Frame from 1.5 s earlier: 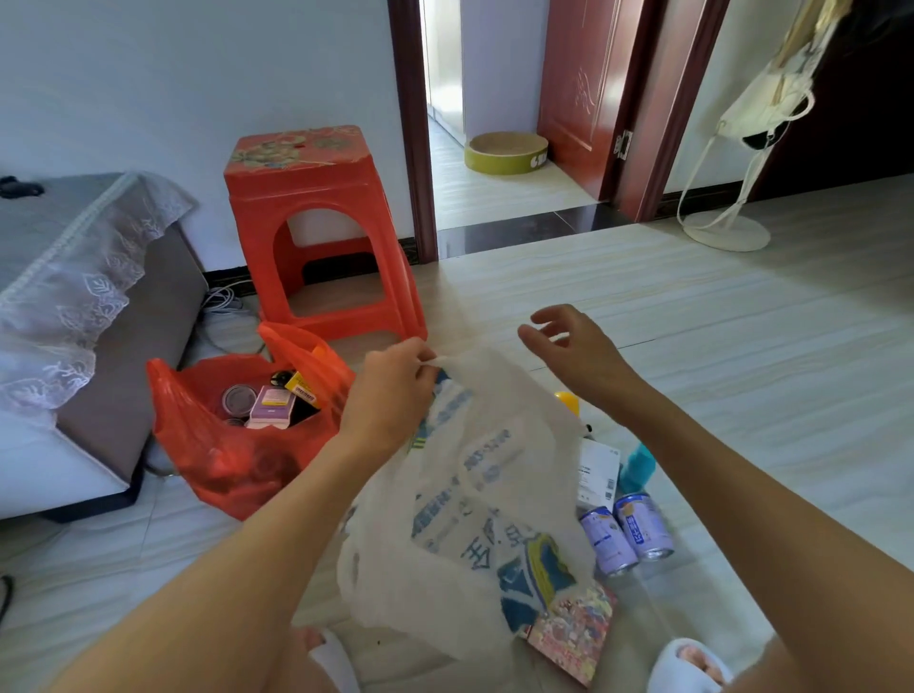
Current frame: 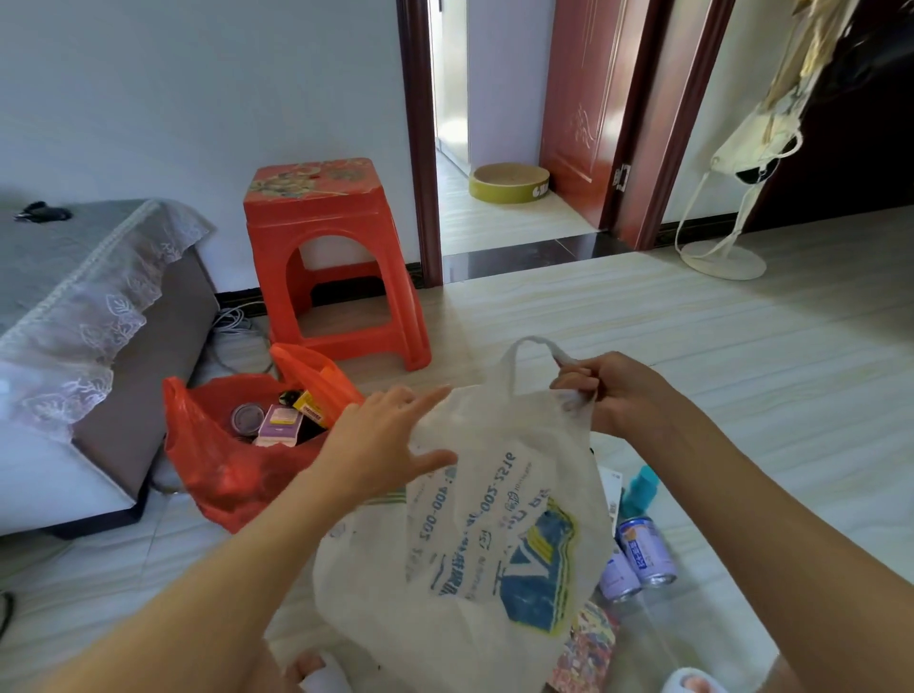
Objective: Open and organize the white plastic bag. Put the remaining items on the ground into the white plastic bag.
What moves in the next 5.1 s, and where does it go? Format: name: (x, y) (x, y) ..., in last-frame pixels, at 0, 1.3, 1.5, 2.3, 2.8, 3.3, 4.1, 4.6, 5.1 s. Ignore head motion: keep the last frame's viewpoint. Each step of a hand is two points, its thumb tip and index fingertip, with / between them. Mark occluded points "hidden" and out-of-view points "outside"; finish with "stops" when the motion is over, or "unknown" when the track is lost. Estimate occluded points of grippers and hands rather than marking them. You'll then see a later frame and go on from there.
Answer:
white plastic bag with blue print: (464, 536) (495, 509) (493, 515) (524, 530) (470, 457) (478, 502) (443, 445) stops
left hand: (454, 449)/(451, 378) (440, 335)/(452, 346) (421, 369)/(422, 382) (446, 375)/(448, 393) (367, 333)/(374, 359) (366, 438)/(365, 440) (386, 458)/(377, 452) (443, 552)/(433, 549) (505, 565)/(482, 559)
right hand: (560, 375)/(552, 350) (533, 379)/(524, 382) (540, 388)/(531, 399) (573, 357)/(573, 372) (560, 379)/(557, 380) (529, 399)/(527, 411) (494, 420)/(507, 382) (532, 546)/(545, 539) (510, 540)/(542, 548)

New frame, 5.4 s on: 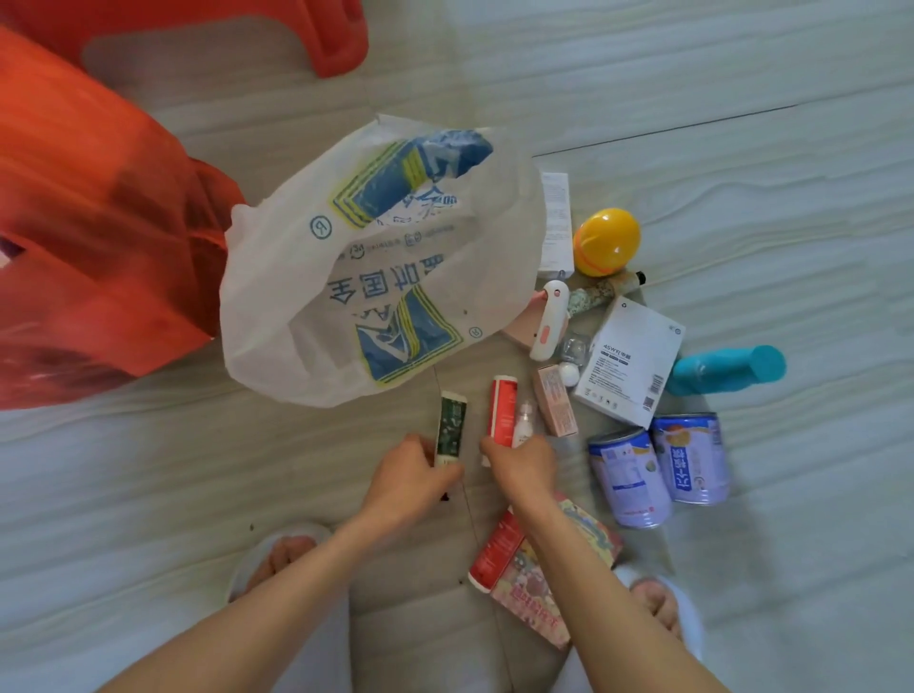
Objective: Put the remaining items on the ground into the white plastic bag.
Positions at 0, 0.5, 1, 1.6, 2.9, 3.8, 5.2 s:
dark green hand cream tube: (450, 432) (363, 301) (377, 270) stops
red tube with white cap: (503, 414) (423, 270) (402, 259) stops
small white spray bottle: (523, 424) (447, 272) (429, 307) stops
red tube with white cap: (496, 552) (496, 552) (496, 552) (492, 505) (377, 282) (381, 220) (381, 220)
pink cartoon-printed box: (543, 579) (543, 579) (543, 579) (540, 568) (446, 250) (451, 257) (451, 257)
purple can: (630, 479) (630, 479) (630, 479) (630, 479) (630, 479) (648, 479) (345, 313)
purple can: (691, 457) (691, 457) (691, 457) (691, 457) (691, 457) (768, 438) (397, 266)
left hand: (455, 458)/(439, 453) (363, 324)/(363, 307) (446, 464)/(443, 442) (478, 527)/(466, 506) (380, 311)/(385, 293) (637, 473)/(697, 437) (345, 300)/(319, 294)
right hand: (479, 439)/(493, 446) (401, 281)/(408, 287) (492, 389)/(481, 382) (536, 547)/(564, 490) (459, 285)/(455, 282) (768, 469)/(817, 453) (378, 271)/(399, 277)

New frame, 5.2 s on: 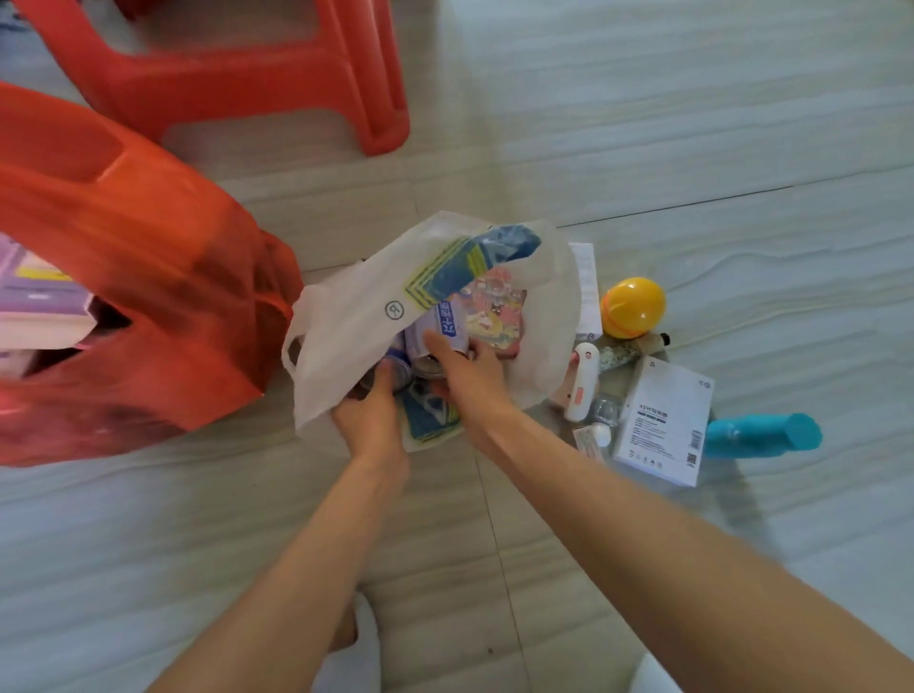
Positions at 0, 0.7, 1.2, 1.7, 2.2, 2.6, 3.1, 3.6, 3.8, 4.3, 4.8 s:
white plastic bag with blue print: (428, 321) (432, 331) (433, 340) (423, 327) stops
purple can: (386, 372) hidden hidden (348, 355) stops
purple can: (438, 329) (396, 320) stops
teal bottle: (761, 436) (761, 436) (761, 436) (747, 432) (738, 469) (509, 374) (483, 301) stops
small pale pink box: (588, 444) (588, 444) (588, 444) (588, 444) (581, 465) (431, 381) hidden hidden hidden hidden hidden
white box with barcode: (665, 420) (665, 420) (665, 420) (665, 420) (665, 420) (665, 420) (665, 420) (658, 422) (653, 419) (644, 425) (659, 441)
small clear bottle with white cap: (604, 420) (604, 420) (604, 420) (604, 420) (604, 420) (604, 420) (604, 420) (604, 420) (609, 406) (585, 423) (579, 424)
left hand: (392, 361)/(364, 354) (359, 360)/(334, 275) (365, 356)/(362, 301) (567, 497)/(621, 458) (588, 473)/(580, 456) (433, 378)/(428, 370) (460, 353)/(470, 339) (592, 444)/(607, 415) (598, 451)/(616, 399) (576, 482)/(594, 434) (579, 447)/(553, 437)
right hand: (425, 335)/(440, 339) (439, 383)/(438, 346) (543, 436)/(531, 392) (741, 457)/(762, 410) (734, 470)/(785, 470) (557, 364)/(555, 368) (501, 347)/(498, 341) (679, 442)/(710, 452) (646, 441)/(678, 460) (647, 440)/(648, 447) (670, 455)/(669, 458)

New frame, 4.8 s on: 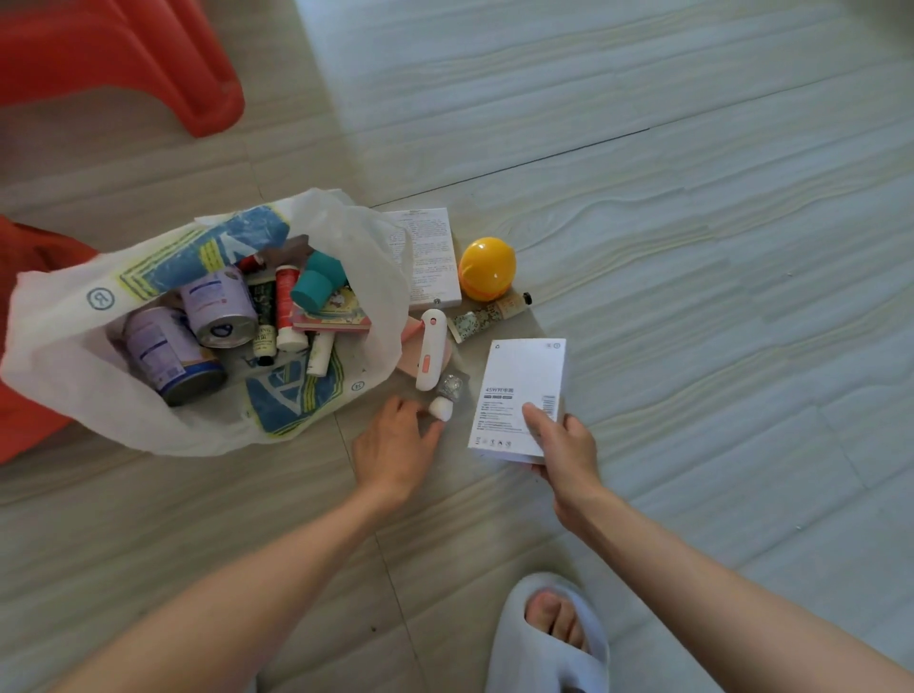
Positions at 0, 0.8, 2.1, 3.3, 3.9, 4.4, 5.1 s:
white box with barcode: (518, 397) (350, 371) (293, 271) stops
small clear bottle with white cap: (448, 393) (225, 353) hidden hidden hidden hidden hidden
white and pink folding gadget: (431, 349) (431, 349) (431, 323) (237, 380) (240, 354) stops
pale floral hand cream tube: (488, 314) (488, 314) (480, 318) (306, 354) (340, 348) stops
pale pink rounded case: (410, 347) (410, 347) (410, 347) (410, 347) (410, 347) (423, 349) (398, 468)
yellow plastic egg: (487, 269) (487, 269) (487, 269) (487, 269) (487, 269) (480, 271) (463, 365)
left hand: (442, 416)/(421, 410) (228, 356)/(224, 368) (408, 403)/(425, 338) (249, 364)/(240, 378) (373, 428)/(385, 393) (409, 416)/(424, 403) (401, 502)/(398, 434)
right hand: (524, 409)/(526, 413) (359, 365)/(356, 366) (490, 342)/(481, 302) (302, 326)/(310, 338) (458, 363)/(451, 369) (479, 301)/(475, 236) (442, 363)/(467, 327)

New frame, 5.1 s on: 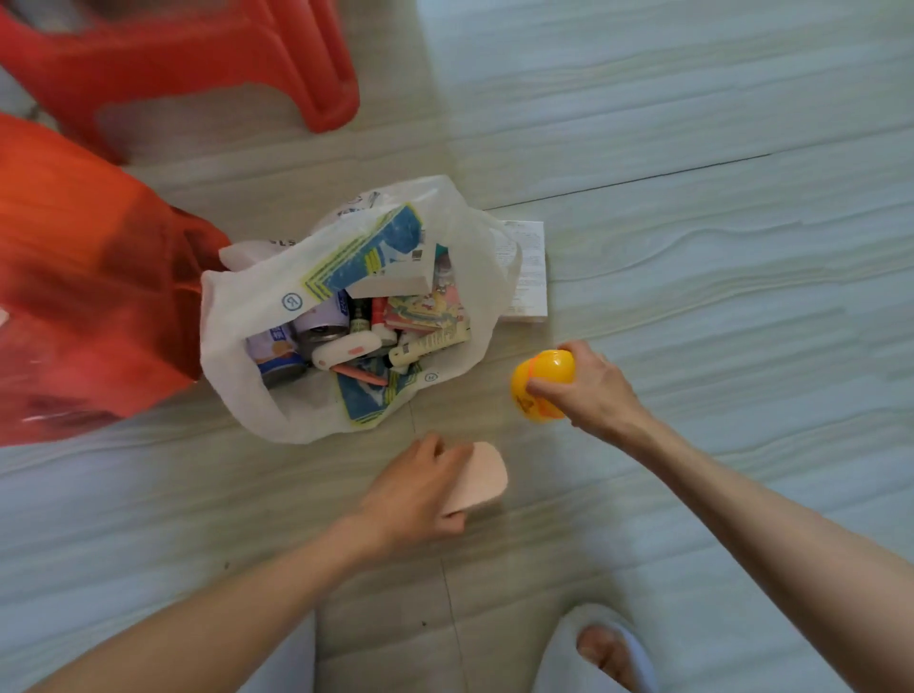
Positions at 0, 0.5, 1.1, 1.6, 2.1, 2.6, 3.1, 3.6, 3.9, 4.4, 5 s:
white plastic bag with blue print: (354, 310) (354, 310) (354, 310) (354, 310) (354, 310) (354, 310) (370, 295) (366, 294) (370, 292) (379, 304) (343, 279)
pale pink rounded case: (473, 477) (327, 348) (372, 305) stops
yellow plastic egg: (544, 384) (457, 314) (464, 260) stops
white box with fine print: (523, 269) (523, 269) (523, 269) (523, 269) (596, 393) (578, 378) (377, 295) (320, 321) (313, 302) (298, 297) (298, 297)
left hand: (469, 510)/(472, 442) (334, 349)/(314, 353) (393, 364)/(373, 314) (459, 447)/(482, 396) (451, 437)/(480, 394) (450, 443)/(478, 398) (315, 295)/(306, 265) (306, 265)/(299, 253) (279, 326)/(249, 278) (297, 360)/(268, 331) (107, 251)/(104, 312)
right hand: (527, 381)/(554, 347) (449, 284)/(469, 308) (454, 301)/(453, 289) (526, 360)/(523, 306) (547, 359)/(609, 326) (548, 399)/(594, 339) (370, 320)/(407, 278) (372, 340)/(406, 357) (345, 324)/(337, 328) (497, 260)/(501, 275) (501, 156)/(493, 194)

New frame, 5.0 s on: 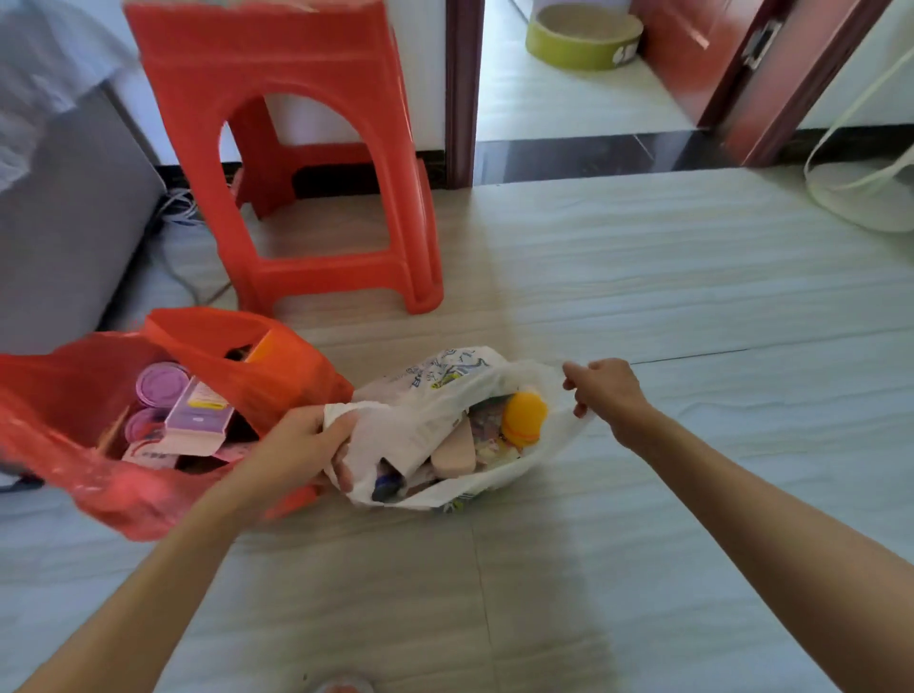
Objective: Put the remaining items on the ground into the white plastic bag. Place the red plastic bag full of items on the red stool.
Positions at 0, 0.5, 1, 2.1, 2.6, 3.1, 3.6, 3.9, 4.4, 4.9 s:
white plastic bag with blue print: (450, 429) (499, 369) (566, 445) (562, 423) stops
red plastic bag full of items: (171, 421) (171, 421) (171, 421) (237, 430) (187, 423) outside outside outside outside outside
left hand: (352, 412)/(350, 448) (363, 222)/(373, 233) (551, 391)/(546, 395) (39, 421)/outside outside unknown
right hand: (566, 367)/(562, 388) (692, 213)/(696, 228) (702, 382)/(709, 405) (164, 346)/(203, 344) (143, 271)/(129, 295) unknown

